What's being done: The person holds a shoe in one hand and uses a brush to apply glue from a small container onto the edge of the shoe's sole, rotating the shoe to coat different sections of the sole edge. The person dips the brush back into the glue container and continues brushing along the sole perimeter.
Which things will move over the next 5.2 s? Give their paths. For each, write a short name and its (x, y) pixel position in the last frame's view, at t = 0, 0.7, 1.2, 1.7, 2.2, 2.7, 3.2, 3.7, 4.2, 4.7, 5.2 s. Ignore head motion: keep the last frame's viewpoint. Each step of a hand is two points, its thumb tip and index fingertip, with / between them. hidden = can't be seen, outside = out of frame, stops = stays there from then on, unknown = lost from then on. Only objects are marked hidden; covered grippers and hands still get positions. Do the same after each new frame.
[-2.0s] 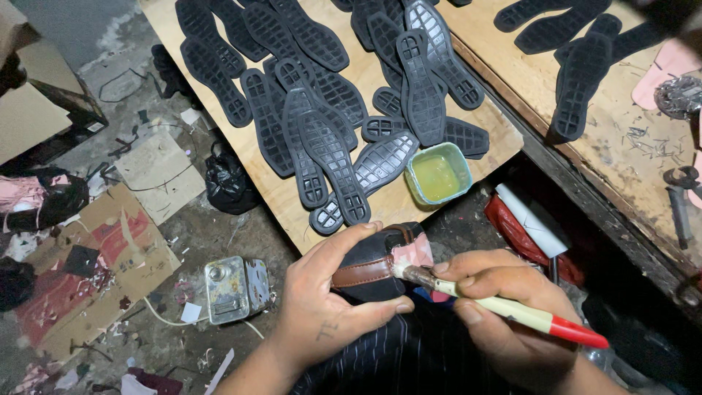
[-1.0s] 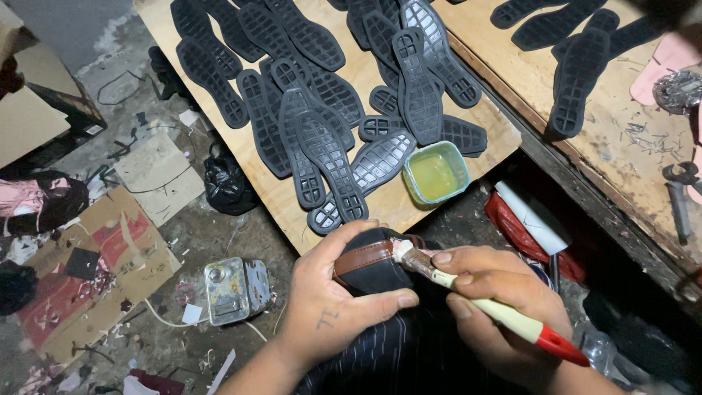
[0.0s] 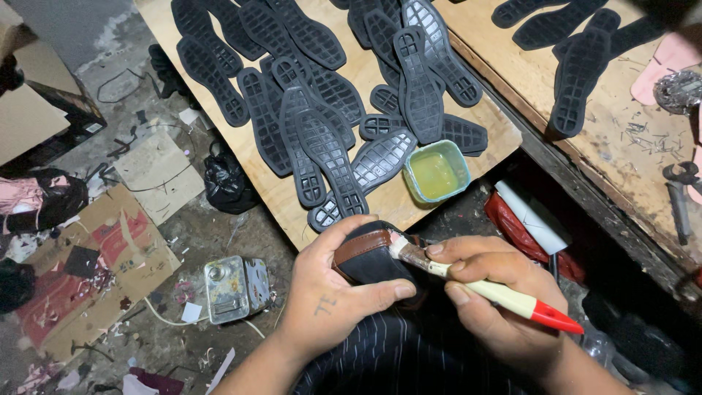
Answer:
cream brush with red tip: (488, 291) (483, 284) (483, 287) (506, 181) (450, 168) (491, 186) (506, 215) (477, 258) (485, 256) (471, 257) (453, 262)
black shoe with brown trim on a wooden last: (374, 261) (372, 261) (371, 260) (384, 251) (326, 260) (318, 249) (336, 250) (356, 253) (355, 258) (351, 257) (349, 256)
left hand: (404, 291)/(388, 230) (402, 290)/(386, 229) (400, 284)/(384, 229) (280, 209)/(309, 193) (268, 215)/(313, 204) (272, 216)/(303, 207) (308, 228)/(331, 189) (335, 255)/(339, 189) (339, 264)/(331, 193) (340, 259)/(332, 195) (339, 252)/(331, 198)
right hand: (455, 291)/(458, 272) (452, 286)/(455, 268) (450, 289)/(455, 272) (488, 189)/(487, 177) (439, 178)/(444, 170) (476, 188)/(476, 185) (490, 222)/(488, 201) (452, 254)/(469, 233) (456, 250)/(473, 228) (442, 254)/(462, 233) (428, 257)/(443, 238)

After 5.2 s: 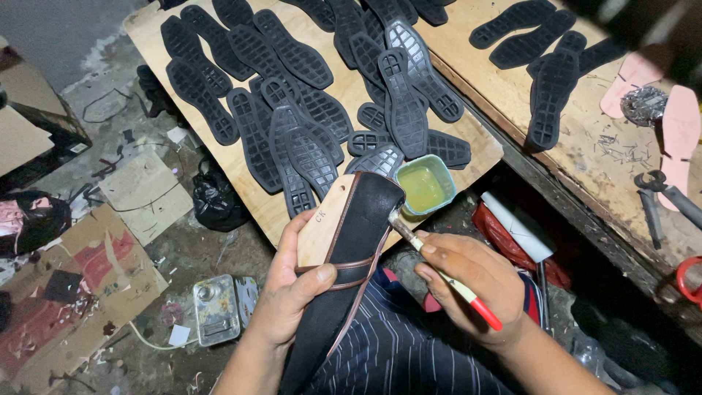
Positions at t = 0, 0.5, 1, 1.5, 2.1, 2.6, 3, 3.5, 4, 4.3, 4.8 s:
cream brush with red tip: (442, 272) (433, 279) (444, 276) (429, 287) (436, 280) (469, 251) (437, 262) (404, 329) (449, 241) (427, 291) (444, 299)
black shoe with brown trim on a wooden last: (340, 270) (340, 270) (342, 271) (341, 269) (341, 270) (339, 276) (343, 270) (355, 219) (367, 244) (363, 222) (368, 221)
left hand: (330, 266)/(321, 213) (331, 265)/(321, 211) (332, 263)/(327, 213) (332, 259)/(325, 212) (333, 259)/(324, 211) (322, 244)/(345, 216) (327, 238)/(350, 211) (327, 181)/(366, 166) (347, 208)/(382, 200) (341, 183)/(376, 173) (346, 182)/(378, 169)
right hand: (418, 269)/(431, 249) (407, 276)/(419, 261) (421, 270)/(431, 254) (406, 285)/(413, 271) (417, 286)/(415, 272) (449, 259)/(446, 242) (418, 269)/(414, 252) (396, 321)/(391, 305) (422, 248)/(417, 237) (413, 294)/(405, 281) (431, 310)/(422, 301)

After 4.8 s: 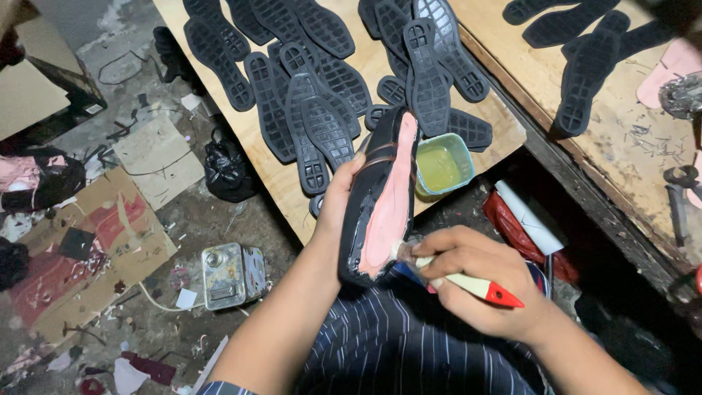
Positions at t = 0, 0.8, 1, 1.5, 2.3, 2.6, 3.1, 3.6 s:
cream brush with red tip: (456, 278) (528, 203) (513, 180) (481, 153) stops
black shoe with brown trim on a wooden last: (381, 197) (362, 235) (349, 238) (336, 253) (350, 268) (348, 215) (365, 193) (415, 199)
left hand: (361, 156)/(395, 145) (344, 201)/(386, 195) (329, 200)/(381, 213) (317, 217)/(366, 232) (331, 222)/(384, 252) (321, 210)/(365, 203) (339, 187)/(369, 185) (370, 192)/(414, 202)
right hand: (441, 289)/(432, 280) (524, 198)/(514, 190) (515, 166)/(515, 161) (480, 118)/(475, 131) (447, 256)/(443, 185) (417, 259)/(438, 196) (394, 252)/(446, 199) (459, 278)/(472, 219)

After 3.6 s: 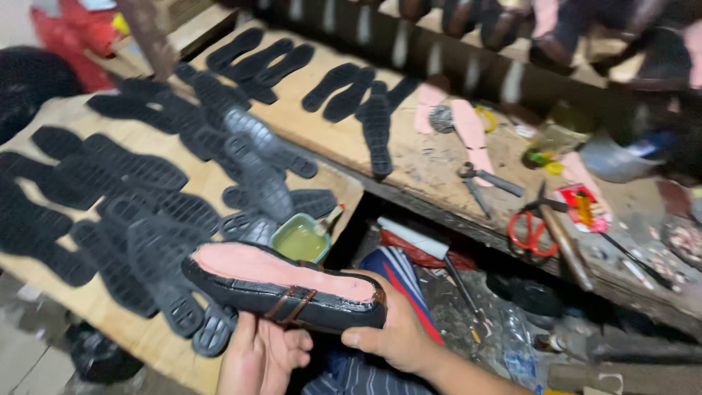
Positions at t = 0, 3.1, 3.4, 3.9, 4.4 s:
black shoe with brown trim on a wooden last: hidden outside outside (276, 363) outside
left hand: (248, 299)/(295, 285) (361, 274)/(372, 280) (345, 276)/(366, 276) (201, 351)/(258, 318) outside/(239, 374)
right hand: (350, 338)/(344, 277) outside outside (376, 381)/(346, 364) (317, 203)/(325, 220)

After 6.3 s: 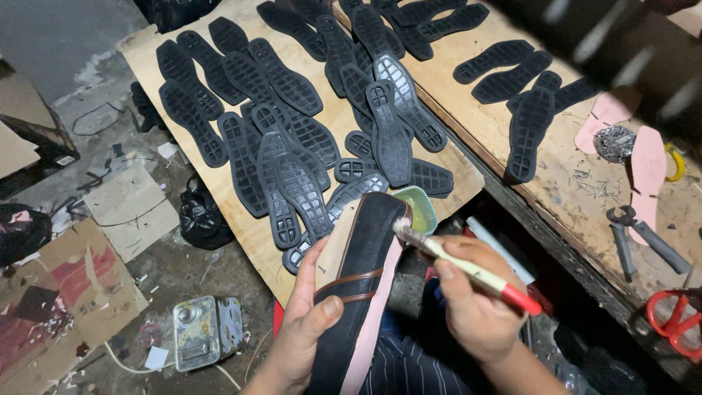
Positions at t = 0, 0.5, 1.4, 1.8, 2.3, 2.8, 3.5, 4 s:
cream brush with red tip: (466, 268) (479, 272) (456, 305) (465, 288) (459, 296) (455, 298) (451, 307) (454, 294)
left hand: (335, 298)/(334, 238) (341, 309)/(325, 239) (342, 308)/(320, 240) (347, 311)/(324, 239) (344, 307)/(318, 237) (348, 309)/(315, 236) (339, 293)/(318, 232) (349, 294)/(320, 229)
right hand: (444, 269)/(450, 251) (459, 270)/(466, 253) (433, 304)/(437, 287) (442, 290)/(444, 273) (436, 302)/(439, 287) (432, 303)/(436, 285) (426, 306)/(430, 291) (427, 297)/(431, 280)

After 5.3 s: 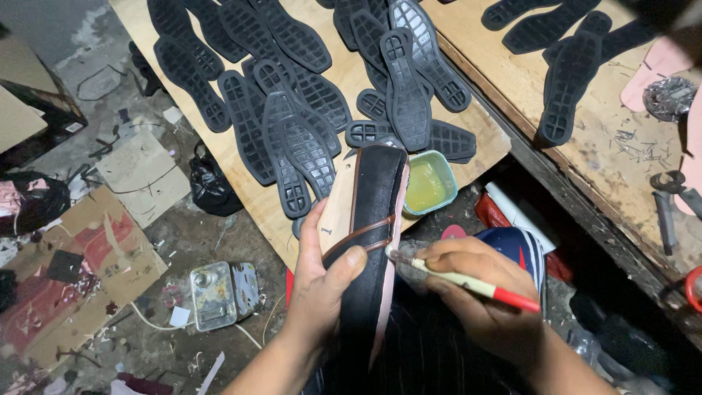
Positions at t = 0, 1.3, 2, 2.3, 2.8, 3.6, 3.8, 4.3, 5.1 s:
cream brush with red tip: (463, 281) (415, 291) (436, 173) (463, 200) (469, 246) (466, 250) (460, 269) (468, 258) (458, 332)
black shoe with brown trim on a wooden last: (364, 248) (360, 249) (338, 260) (329, 246) (360, 234) (360, 233) (358, 232) (359, 229) (357, 225)
left hand: (359, 251)/(334, 200) (345, 242)/(331, 207) (287, 260)/(346, 243) (298, 238)/(346, 227) (347, 242)/(343, 198) (357, 253)/(335, 197) (354, 246)/(337, 196) (356, 248)/(339, 196) (351, 241)/(339, 192)
right hand: (429, 284)/(436, 265) (404, 293)/(394, 272) (427, 181)/(431, 171) (450, 206)/(454, 206) (447, 246)/(447, 232) (439, 253)/(444, 235) (431, 269)/(435, 254) (443, 259)/(447, 242) (430, 319)/(440, 302)

